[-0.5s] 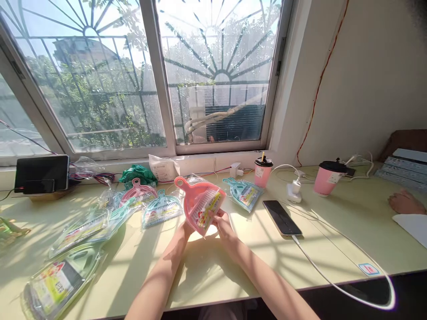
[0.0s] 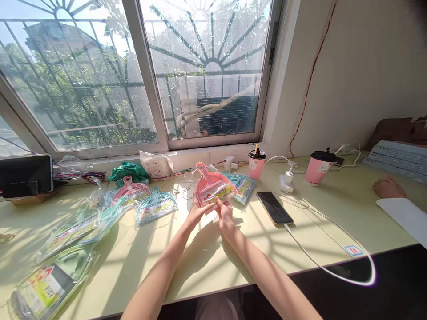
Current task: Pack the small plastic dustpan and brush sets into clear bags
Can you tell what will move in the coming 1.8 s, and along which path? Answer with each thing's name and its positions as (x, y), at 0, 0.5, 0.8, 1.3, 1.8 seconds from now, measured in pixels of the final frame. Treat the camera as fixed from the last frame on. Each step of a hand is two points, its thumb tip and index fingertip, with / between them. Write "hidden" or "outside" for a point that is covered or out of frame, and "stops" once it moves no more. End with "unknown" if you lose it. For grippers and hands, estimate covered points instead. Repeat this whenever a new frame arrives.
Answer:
left hand: (214, 201)/(203, 180) (209, 203)/(202, 183) (209, 202)/(202, 184) (213, 208)/(210, 194) (209, 201)/(203, 190)
right hand: (214, 191)/(214, 188) (227, 190)/(226, 191) (226, 190)/(226, 190) (221, 191)/(225, 190) (218, 194)/(223, 192)

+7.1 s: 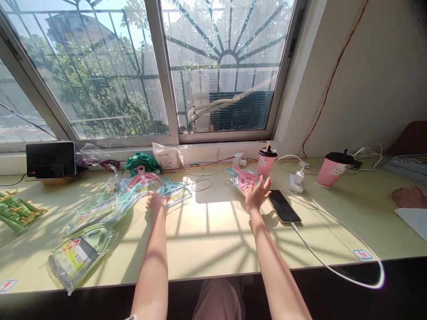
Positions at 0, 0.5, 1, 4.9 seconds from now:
mint green dustpan: (171, 192) (195, 188) (207, 184) (190, 198)
mint green hand brush: (172, 193) (195, 190) (209, 186) (237, 206)
yellow printed label card: (175, 196) (195, 197) (211, 191) (227, 210)
clear plastic bag: (171, 193) (195, 190) (208, 185) (160, 182)
left hand: (170, 186)/(157, 189) (193, 184)/(182, 181) (203, 186)/(195, 176) (185, 181)/(179, 186)
right hand: (252, 182)/(258, 175) (202, 207)/(202, 203) (213, 190)/(213, 186) (247, 184)/(242, 192)

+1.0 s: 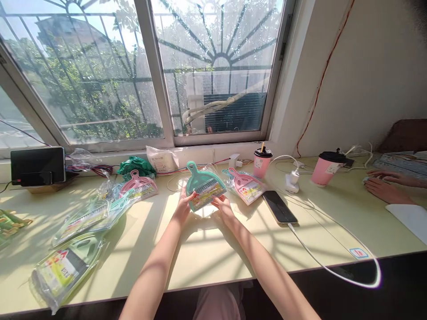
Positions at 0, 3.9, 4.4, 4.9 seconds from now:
mint green dustpan: (204, 188) (186, 202) (189, 205) hidden
mint green hand brush: (205, 189) (234, 209) (231, 207) (212, 200)
yellow printed label card: (207, 194) (224, 214) hidden hidden
clear plastic bag: (204, 188) (155, 187) stops
left hand: (199, 190)/(191, 180) (181, 185)/(175, 191) (182, 197)/(174, 198) unknown
right hand: (210, 193)/(210, 190) (244, 186)/(238, 194) (241, 193)/(237, 191) (220, 183)/(223, 190)

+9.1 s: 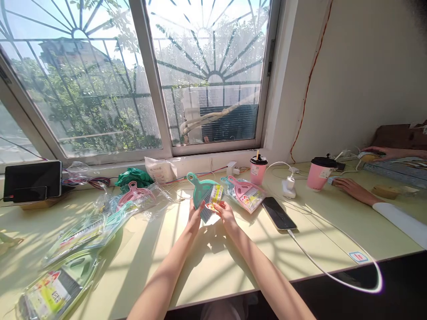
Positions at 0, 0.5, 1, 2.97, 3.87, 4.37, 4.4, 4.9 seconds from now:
mint green dustpan: (206, 194) (206, 194) (207, 195) hidden (205, 207) (209, 198) (210, 197) (210, 204)
mint green hand brush: (207, 199) (208, 198) (209, 197) hidden (206, 208) (211, 200) (212, 199) (211, 205)
yellow printed label card: (216, 196) (218, 197) (215, 200) hidden (210, 210) (216, 203) (217, 201) (216, 207)
clear plastic bag: (156, 199) (156, 199) (156, 199) (166, 205) (179, 190) (183, 172) (183, 171) (177, 195)
left hand: (207, 197)/(201, 192) (205, 198)/(200, 193) (209, 206)/(200, 193) (179, 209)/(184, 212) (184, 199)/(189, 202) (183, 193)/(185, 196) (182, 193)/(184, 196) (170, 200)/(174, 201)

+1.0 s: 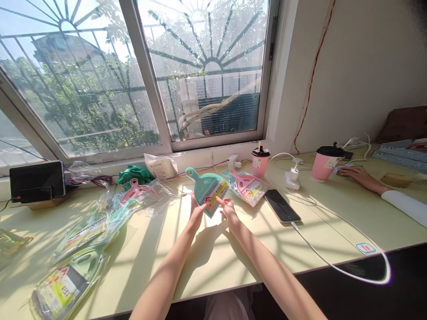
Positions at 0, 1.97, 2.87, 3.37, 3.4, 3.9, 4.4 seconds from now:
mint green dustpan: (207, 189) hidden (206, 202) (210, 193) (211, 192) (211, 198) (212, 198)
mint green hand brush: (209, 192) hidden (208, 202) (212, 195) (213, 193) (213, 199) (213, 199)
yellow printed label card: (216, 195) hidden (212, 204) (217, 197) (218, 196) (217, 201) (220, 198)
clear plastic bag: (157, 196) (167, 201) (179, 186) (182, 167) (182, 167) (177, 191) (179, 193)
left hand: (210, 201)/(201, 188) (181, 204)/(186, 207) (185, 195)/(190, 197) (183, 189)/(186, 191) (182, 189)/(185, 191) (171, 196)/(175, 196) (182, 206)/(190, 203)

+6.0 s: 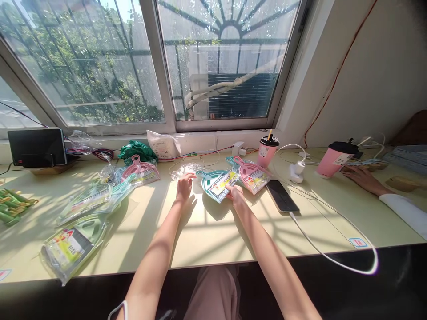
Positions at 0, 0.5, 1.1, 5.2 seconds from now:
mint green dustpan: (216, 184) (208, 188) (216, 177) (211, 174)
mint green hand brush: (218, 185) (209, 189) (216, 178) (213, 177)
yellow printed label card: (223, 185) (214, 187) (221, 181) (216, 183)
clear plastic bag: (185, 172) (186, 174) (187, 150) (209, 179)
left hand: (192, 181)/(199, 179) (181, 180)/(186, 181) (185, 171)/(187, 166) unknown
right hand: (223, 184)/(228, 185) (215, 186)/(219, 185) (220, 175)/(218, 178) (221, 173)/(220, 175)

